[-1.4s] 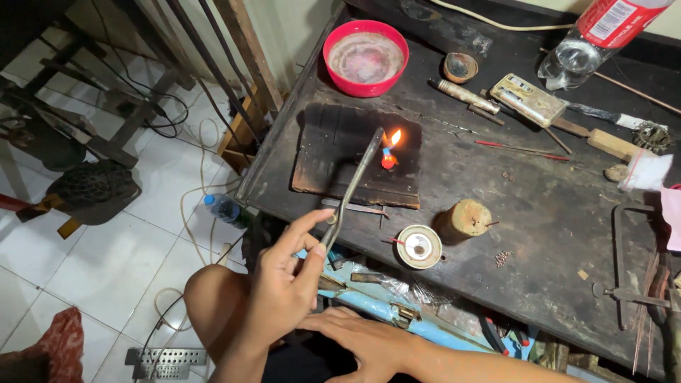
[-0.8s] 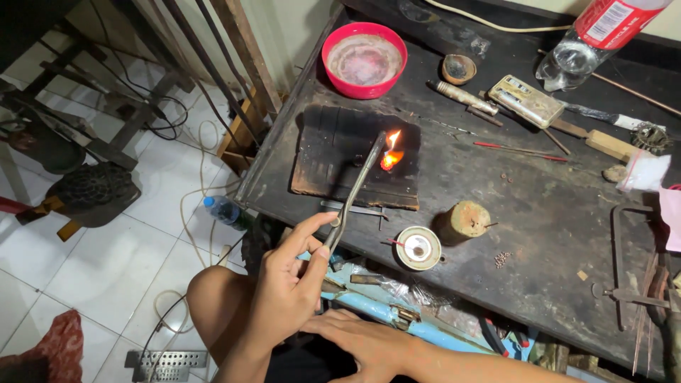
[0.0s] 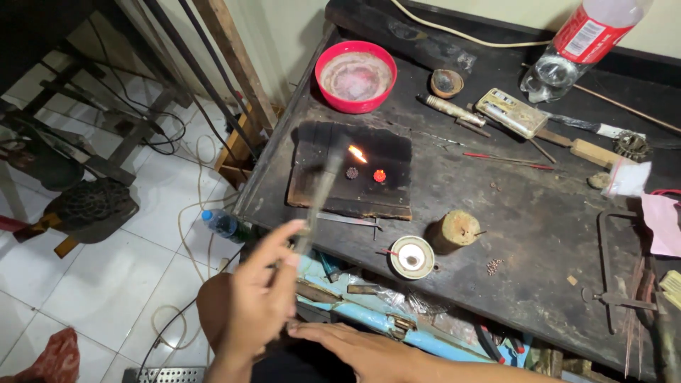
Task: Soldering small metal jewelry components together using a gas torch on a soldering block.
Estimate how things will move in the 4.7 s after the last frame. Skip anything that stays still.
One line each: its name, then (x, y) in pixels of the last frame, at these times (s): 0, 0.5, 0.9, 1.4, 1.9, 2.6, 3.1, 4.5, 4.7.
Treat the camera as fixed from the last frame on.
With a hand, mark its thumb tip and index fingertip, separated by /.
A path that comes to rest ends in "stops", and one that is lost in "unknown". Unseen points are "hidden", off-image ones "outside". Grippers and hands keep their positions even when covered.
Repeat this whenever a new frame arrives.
metal gas torch with black hose: (313, 213) (176, 111) (235, 132) (224, 146) (221, 141) hidden hidden hidden hidden
blue-lined wooden tool drawer: (404, 314) (404, 314) (404, 314) (404, 314) (407, 316) (416, 319) (403, 323) (403, 352) (398, 354)
left hand: (295, 259)/(308, 242) (178, 119)/(171, 94) (233, 140)/(251, 138) (220, 149)/(234, 144) (217, 143)/(228, 142) (239, 175)/(243, 169) (259, 251)/(257, 245) outside outside
right hand: outside/(296, 333) outside/(301, 353) outside/(355, 348) (477, 354)/(489, 331) (447, 360)/(471, 337) (446, 357)/(466, 349) (440, 366)/(455, 357) outside outside

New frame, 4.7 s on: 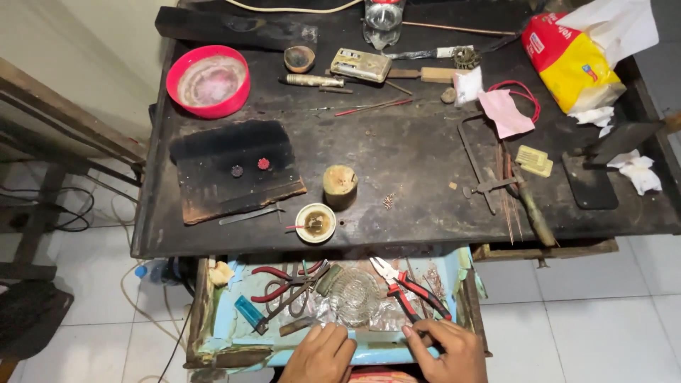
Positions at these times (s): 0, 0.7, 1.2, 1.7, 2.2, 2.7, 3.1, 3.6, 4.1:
small clear zip bag: hidden (405, 275) (405, 275) (373, 265) (370, 259) (364, 257) (365, 257) (351, 239) (338, 231)
left hand: (348, 349)/(343, 355) (380, 363)/(363, 353) (369, 279)/(371, 278) (358, 278)/(360, 242) (374, 307)/(361, 259) (337, 265)/(351, 258) (338, 262)/(348, 262) (314, 250)/(326, 248) (300, 243)/(313, 241)
right hand: (408, 329)/(410, 334) (401, 284)/(422, 255) (434, 285)/(434, 266) (385, 272)/(388, 244) (379, 278)/(399, 255) (383, 265)/(395, 229) (389, 256)/(392, 240) (410, 200)/(410, 177) (399, 193)/(388, 169)

